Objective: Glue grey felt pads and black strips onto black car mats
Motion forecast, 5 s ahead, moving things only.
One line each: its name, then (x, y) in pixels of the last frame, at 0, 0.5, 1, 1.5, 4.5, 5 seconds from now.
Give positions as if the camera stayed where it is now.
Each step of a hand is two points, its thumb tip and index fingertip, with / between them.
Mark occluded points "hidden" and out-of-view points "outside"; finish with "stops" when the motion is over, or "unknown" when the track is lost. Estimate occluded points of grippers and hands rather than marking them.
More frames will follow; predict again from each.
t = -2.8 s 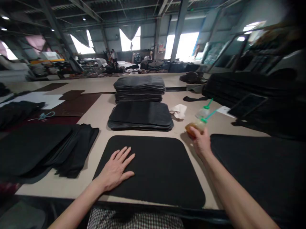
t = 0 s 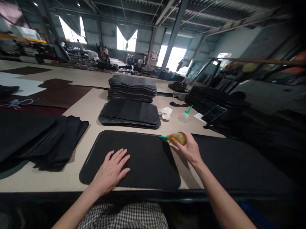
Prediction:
amber glue bottle with green nozzle: (176, 138) (187, 145) (208, 179) (182, 185) (173, 128) (173, 128)
left hand: (128, 170)/(131, 156) (128, 170)/(132, 157) (128, 171)/(131, 157) (127, 169)/(131, 156) (9, 156)/(12, 148) outside
right hand: (174, 139)/(178, 133) (188, 147)/(191, 141) (217, 186)/(215, 172) (188, 192)/(187, 178) unknown

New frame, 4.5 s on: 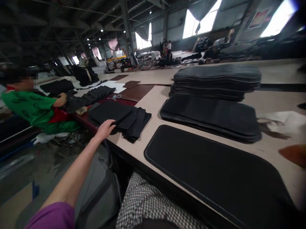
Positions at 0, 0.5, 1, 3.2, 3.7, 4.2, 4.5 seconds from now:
grey felt pad: (79, 188) (59, 198) (51, 206) outside (216, 165) (210, 164) (208, 163)
left hand: (115, 125)/(116, 121) (92, 177)/(89, 175) (90, 184)/(88, 181) unknown

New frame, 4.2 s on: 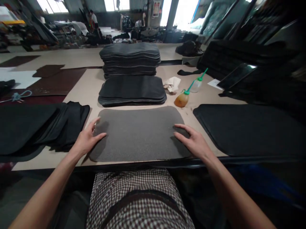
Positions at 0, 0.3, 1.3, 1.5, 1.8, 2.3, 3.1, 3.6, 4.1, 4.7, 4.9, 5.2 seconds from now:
amber glue bottle with green nozzle: (182, 99) (182, 99) (182, 99) (182, 99) (182, 99) (182, 99) (182, 99) (184, 97) (187, 94) (127, 109) (120, 109) (113, 109)
left hand: (106, 133)/(99, 118) (104, 130)/(102, 122) (104, 132)/(102, 124) (104, 131)/(102, 124) (103, 131)/(102, 124) (103, 134)/(103, 127) (115, 141)/(115, 127) (125, 142)/(127, 128) (124, 142)/(127, 130) (132, 136)/(131, 122) stops
right hand: (176, 133)/(175, 126) (176, 134)/(175, 124) (175, 136)/(174, 126) (175, 136)/(175, 126) (174, 139)/(174, 129) unknown

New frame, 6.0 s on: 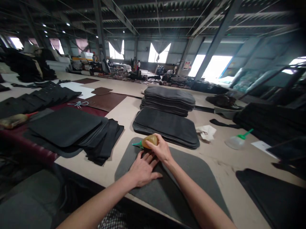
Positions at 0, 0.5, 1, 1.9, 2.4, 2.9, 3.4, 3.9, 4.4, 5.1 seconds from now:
amber glue bottle with green nozzle: (150, 141) (153, 136) (181, 144) (249, 174) (144, 173) (170, 186) outside outside (274, 208) (255, 192)
left hand: (163, 176)/(161, 159) (163, 176)/(159, 154) (162, 174)/(159, 156) (155, 163)/(155, 155) (131, 166)/(133, 163) (132, 167)/(133, 163) (129, 167)/(131, 161) (130, 166)/(128, 160) (130, 166)/(133, 160) (135, 169)/(136, 164)
right hand: (147, 142)/(151, 136) (150, 138)/(154, 131) (179, 146)/(183, 139) (252, 174)/(256, 169) (141, 180)/(146, 165) (169, 195)/(169, 175) outside/(260, 221) outside (276, 208)/(280, 199) (257, 191)/(264, 187)

